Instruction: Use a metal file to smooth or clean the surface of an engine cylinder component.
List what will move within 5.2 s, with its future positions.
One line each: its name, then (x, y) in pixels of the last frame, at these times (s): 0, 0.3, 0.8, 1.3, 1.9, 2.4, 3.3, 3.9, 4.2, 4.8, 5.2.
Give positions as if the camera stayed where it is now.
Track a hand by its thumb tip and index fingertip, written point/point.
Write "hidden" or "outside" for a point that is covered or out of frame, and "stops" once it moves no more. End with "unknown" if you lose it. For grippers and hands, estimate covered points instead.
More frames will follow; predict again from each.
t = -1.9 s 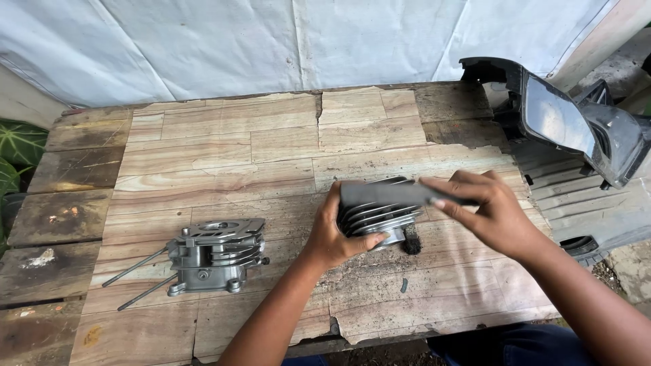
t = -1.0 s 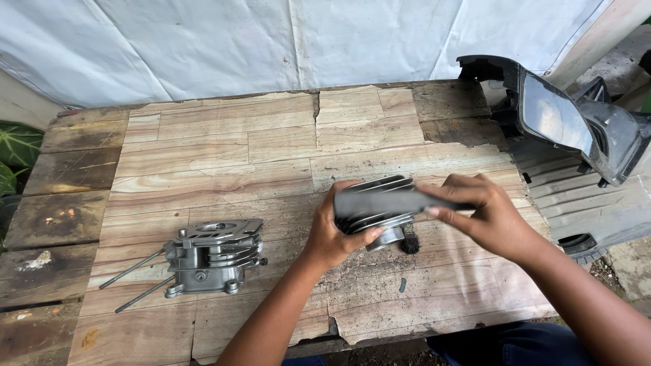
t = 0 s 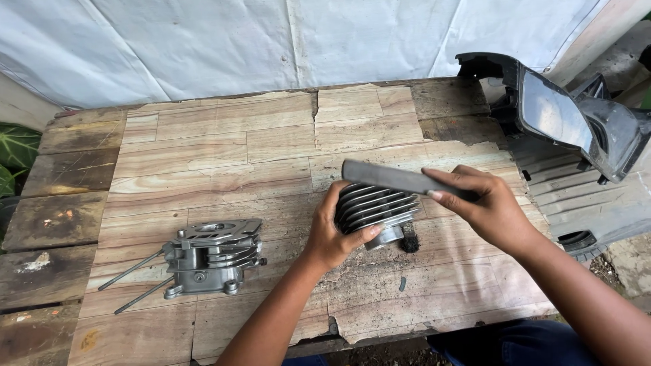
dark gray wire brush: (407, 181) (409, 179) (406, 188) (395, 207) (367, 206) (357, 194) (388, 205) (381, 199) (391, 202) (412, 204) (422, 190)
left hand: (380, 228)/(365, 188) (381, 230)/(367, 190) (384, 230)/(367, 188) (380, 228)/(365, 188) (378, 227)/(363, 191) (376, 226)/(370, 205) (382, 229)/(366, 189) (382, 232)/(367, 197) (381, 233)/(361, 191) (386, 233)/(367, 187) (385, 232)/(366, 188)
right hand: (434, 199)/(425, 176) (435, 199)/(427, 175) (431, 201)/(423, 179) (422, 219)/(412, 193) (396, 213)/(389, 192) (385, 206)/(380, 183) (418, 219)/(411, 192) (413, 215)/(408, 190) (422, 217)/(413, 195) (440, 215)/(429, 190) (447, 207)/(435, 182)

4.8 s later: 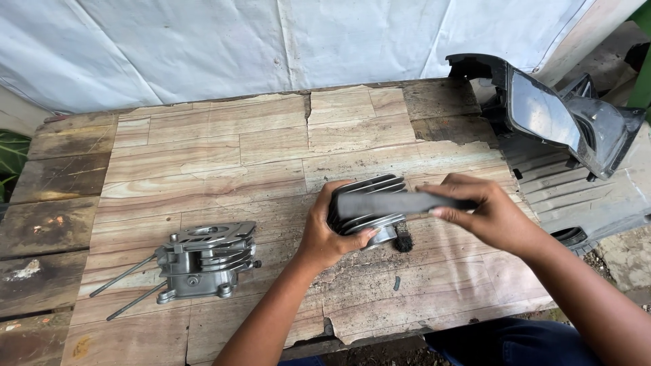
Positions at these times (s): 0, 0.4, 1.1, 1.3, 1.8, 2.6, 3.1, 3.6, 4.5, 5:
dark gray wire brush: (404, 202) (413, 189) (420, 225) (434, 201) (445, 175) (427, 179) (427, 181) (427, 202) (400, 211) (395, 191)
right hand: (431, 213)/(420, 188) (438, 205)/(426, 181) (432, 220)/(428, 211) (450, 198)/(444, 192) (453, 185)/(444, 181) (436, 198)/(424, 188) (437, 201)/(437, 207) (435, 220)/(417, 226) (427, 222)/(407, 199) (423, 206)/(409, 187)

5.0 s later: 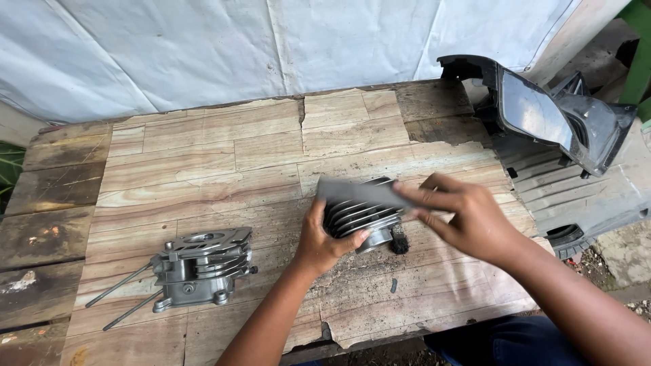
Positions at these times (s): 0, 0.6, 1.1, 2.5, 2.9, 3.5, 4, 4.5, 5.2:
dark gray wire brush: (387, 196) (368, 198) (360, 210) (395, 186) (405, 188) (405, 208) (416, 205) (432, 205) (400, 191)
right hand: (414, 211)/(400, 192) (406, 220)/(386, 181) (403, 230)/(386, 203) (429, 207)/(415, 184) (428, 204)/(421, 177) (430, 222)/(418, 196) (440, 221)/(430, 194) (457, 216)/(448, 190) (422, 207)/(417, 182)

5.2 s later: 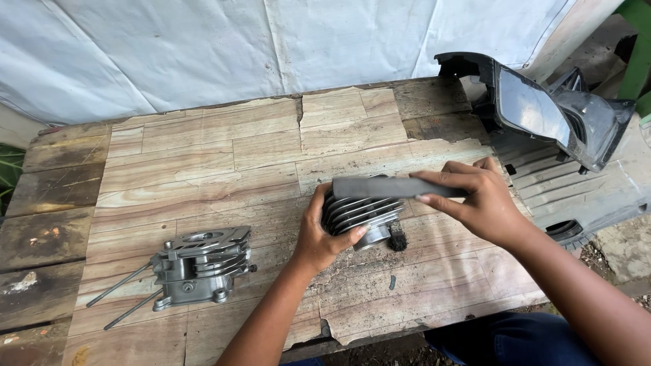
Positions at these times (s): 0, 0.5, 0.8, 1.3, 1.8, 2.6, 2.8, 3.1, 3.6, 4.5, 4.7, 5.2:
dark gray wire brush: (400, 187) (387, 199) (392, 193) (399, 195) (403, 188) (400, 192) (396, 217) (396, 206) (402, 197) (401, 182) (393, 193) (380, 211)
right hand: (422, 202)/(417, 178) (408, 210)/(405, 187) (414, 206)/(410, 182) (425, 202)/(418, 178) (425, 192)/(422, 174) (425, 204)/(421, 177) (418, 228)/(409, 201) (421, 213)/(415, 189) (426, 214)/(418, 184) (421, 200)/(418, 171) (415, 207)/(408, 179) (402, 221)/(397, 195)

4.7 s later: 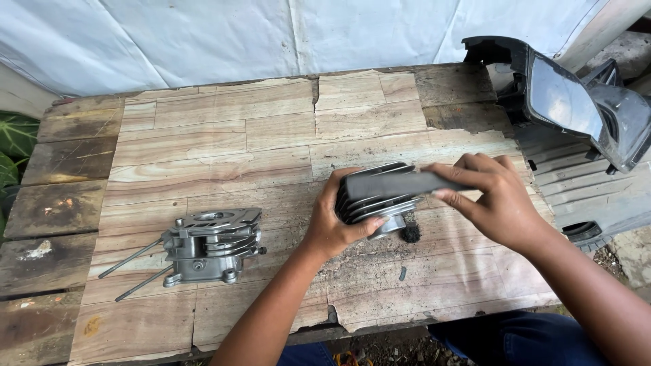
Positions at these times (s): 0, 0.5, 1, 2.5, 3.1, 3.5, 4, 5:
dark gray wire brush: (412, 183) (398, 200) (392, 211) (382, 202) (424, 150) (416, 159) (415, 175) (421, 180)
right hand: (434, 198)/(429, 169) (421, 212)/(417, 184) (421, 213)/(409, 191) (413, 216)/(400, 188) (443, 177)/(436, 149) (454, 171)/(435, 197) (451, 189)/(438, 160) (439, 193)/(428, 163)

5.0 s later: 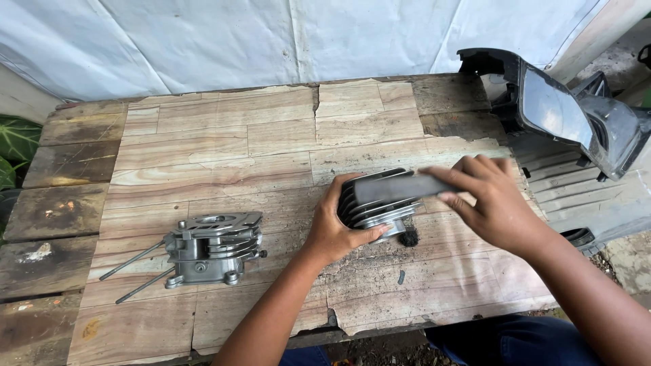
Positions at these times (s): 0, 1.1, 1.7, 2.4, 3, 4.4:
dark gray wire brush: (419, 185) (435, 174) (447, 181) (395, 190) (394, 190) (389, 176)
left hand: (384, 231)/(367, 180) (385, 230)/(367, 180) (385, 231)/(367, 180) (382, 233)/(368, 194) (384, 232)/(367, 186) (389, 228)/(369, 182)
right hand: (437, 197)/(425, 168) (454, 188)/(446, 160) (465, 192)/(453, 165) (426, 212)/(410, 164) (434, 213)/(422, 183) (422, 200)/(415, 173)

